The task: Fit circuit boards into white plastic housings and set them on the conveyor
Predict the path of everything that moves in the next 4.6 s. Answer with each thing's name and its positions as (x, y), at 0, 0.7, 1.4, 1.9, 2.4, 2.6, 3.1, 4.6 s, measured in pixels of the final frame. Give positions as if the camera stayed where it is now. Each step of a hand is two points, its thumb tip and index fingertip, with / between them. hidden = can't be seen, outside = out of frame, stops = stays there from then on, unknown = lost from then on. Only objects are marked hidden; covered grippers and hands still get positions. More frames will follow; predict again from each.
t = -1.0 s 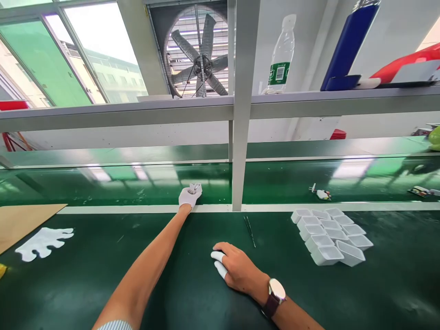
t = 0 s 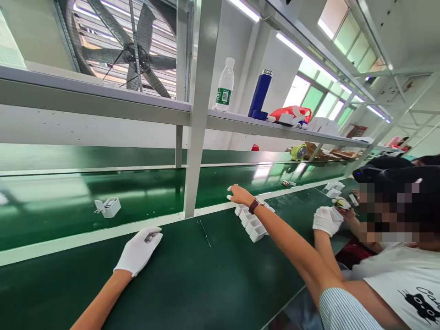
circuit board with white plug cap: (241, 190) (228, 190) (193, 260) (193, 260) (193, 258) (194, 257) (189, 268) (185, 252)
white plastic housing: (256, 233) (256, 233) (256, 233) (259, 234) (179, 248) (150, 247) (156, 254) (165, 259)
left hand: (161, 236)/(160, 233) (161, 235)/(161, 235) (161, 239)/(161, 235) (164, 231)/(165, 228) (188, 265)/(181, 235) (166, 256)/(158, 238) (167, 262)/(161, 243) (173, 264)/(168, 242)
right hand: (226, 198)/(226, 192) (226, 194)/(228, 192) (216, 255)/(215, 238) (264, 243)/(257, 237) (195, 262)/(174, 259) (194, 260)/(183, 240) (191, 270)/(188, 255) (193, 261)/(187, 242)

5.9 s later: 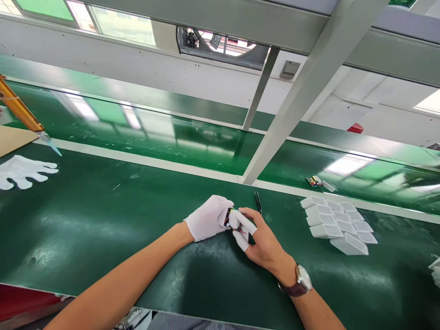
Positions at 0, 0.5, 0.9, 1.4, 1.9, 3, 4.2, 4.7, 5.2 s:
white plastic housing: (224, 218) (225, 218) (225, 218) (226, 217) (225, 217) (226, 216) (229, 220) (229, 222) (241, 222)
circuit board with white plug cap: (314, 181) (314, 181) (314, 181) (314, 181) (314, 181) (314, 181) (314, 181) (314, 181) (237, 160)
left hand: (232, 225)/(234, 207) (233, 225)/(234, 207) (236, 222)/(232, 217) (238, 220)/(234, 214) (237, 222)/(235, 212) (237, 225)/(232, 216) (248, 232)/(242, 223) (225, 186)/(225, 175) (229, 165)/(228, 158)
right hand: (240, 231)/(236, 213) (242, 230)/(239, 211) (242, 230)/(240, 211) (243, 229)/(241, 211) (244, 230)/(240, 211) (242, 228)/(237, 208) (242, 227)/(240, 207) (242, 228)/(245, 208) (250, 230)/(252, 213)

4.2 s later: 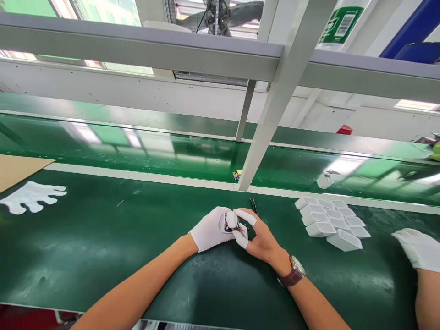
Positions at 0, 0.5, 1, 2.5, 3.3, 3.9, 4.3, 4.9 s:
circuit board with white plug cap: (230, 222) (232, 223) (238, 222) (230, 219) (232, 231) (229, 226) stops
white plastic housing: (225, 225) (225, 226) (235, 224) (230, 224) (230, 235) (225, 228) stops
circuit board with white plug cap: (237, 175) (237, 175) (224, 171) (224, 203) stops
left hand: (243, 235)/(238, 227) (222, 195)/(221, 184) (224, 175)/(223, 168) (224, 228)/(231, 212) (236, 238)/(233, 238) (231, 227)/(225, 230) (232, 227)/(226, 228) (233, 227)/(229, 224)
right hand: (238, 231)/(234, 211) (238, 232)/(239, 212) (245, 232)/(243, 215) (410, 310)/(410, 282) (231, 262)/(230, 229) (237, 239)/(234, 215) (237, 240)/(231, 219) (240, 239)/(234, 217)

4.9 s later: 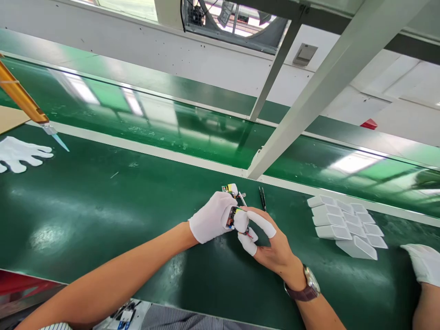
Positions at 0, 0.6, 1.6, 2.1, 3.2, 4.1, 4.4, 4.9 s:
circuit board with white plug cap: (238, 219) (237, 220) (234, 219) (228, 209) (230, 209) (224, 210) stops
right hand: (247, 234)/(245, 212) (244, 234)/(244, 212) (238, 230)/(239, 206) (241, 224)/(235, 209) (241, 228)/(230, 216) (237, 224)/(228, 210) stops

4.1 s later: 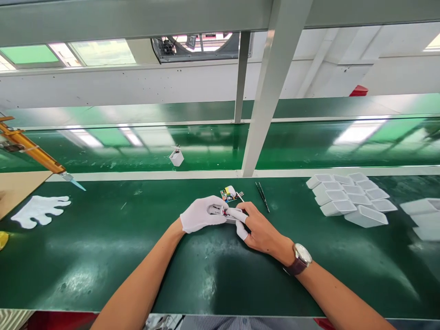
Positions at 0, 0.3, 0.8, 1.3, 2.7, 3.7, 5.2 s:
white plastic housing: (229, 215) (231, 215) (231, 215) (236, 209) (234, 211) (233, 218) (217, 200)
black tweezers: (262, 196) (262, 196) (262, 196) (262, 196) (262, 196) (262, 196) (237, 213)
left hand: (226, 220)/(227, 209) (225, 219)/(226, 209) (226, 219)/(226, 209) (241, 226)/(235, 196) (222, 202)/(225, 196) (237, 222)/(234, 228) (212, 190)/(218, 194)
right hand: (240, 222)/(226, 211) (241, 224)/(227, 214) (241, 223)/(226, 214) (247, 207)/(240, 200) (245, 210)/(239, 203) (241, 228)/(231, 220) (249, 220)/(241, 211)

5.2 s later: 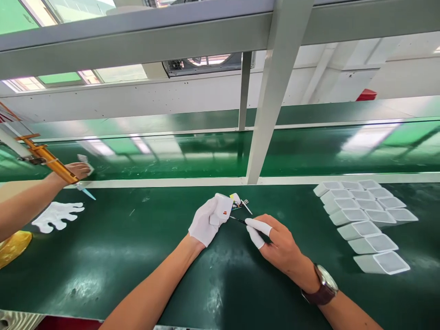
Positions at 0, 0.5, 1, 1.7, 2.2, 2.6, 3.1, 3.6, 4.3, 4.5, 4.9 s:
white plastic housing: (222, 207) (225, 208) (225, 208) (227, 208) (225, 208) (226, 208) (225, 208) (240, 228) (242, 227) (245, 228) (242, 226)
black tweezers: (241, 221) (242, 220) (242, 220) (242, 221) (243, 219) (242, 220) (252, 211) (260, 203) (269, 211) stops
left hand: (217, 197)/(223, 202) (222, 201)/(223, 205) (222, 201)/(222, 206) (224, 202)/(222, 206) (222, 202)/(221, 205) (223, 203)/(220, 206) (223, 201)/(220, 205) (246, 237)/(242, 229) (242, 233)/(237, 238) (242, 232)/(240, 239) (246, 235)/(254, 235)
right hand: (254, 228)/(246, 220) (255, 228)/(245, 220) (255, 231)/(245, 225) (253, 229)/(246, 226) (256, 226)/(248, 222) (254, 230)/(246, 229) (261, 219)/(254, 214) (268, 207)/(264, 208) (250, 238)/(239, 230) stops

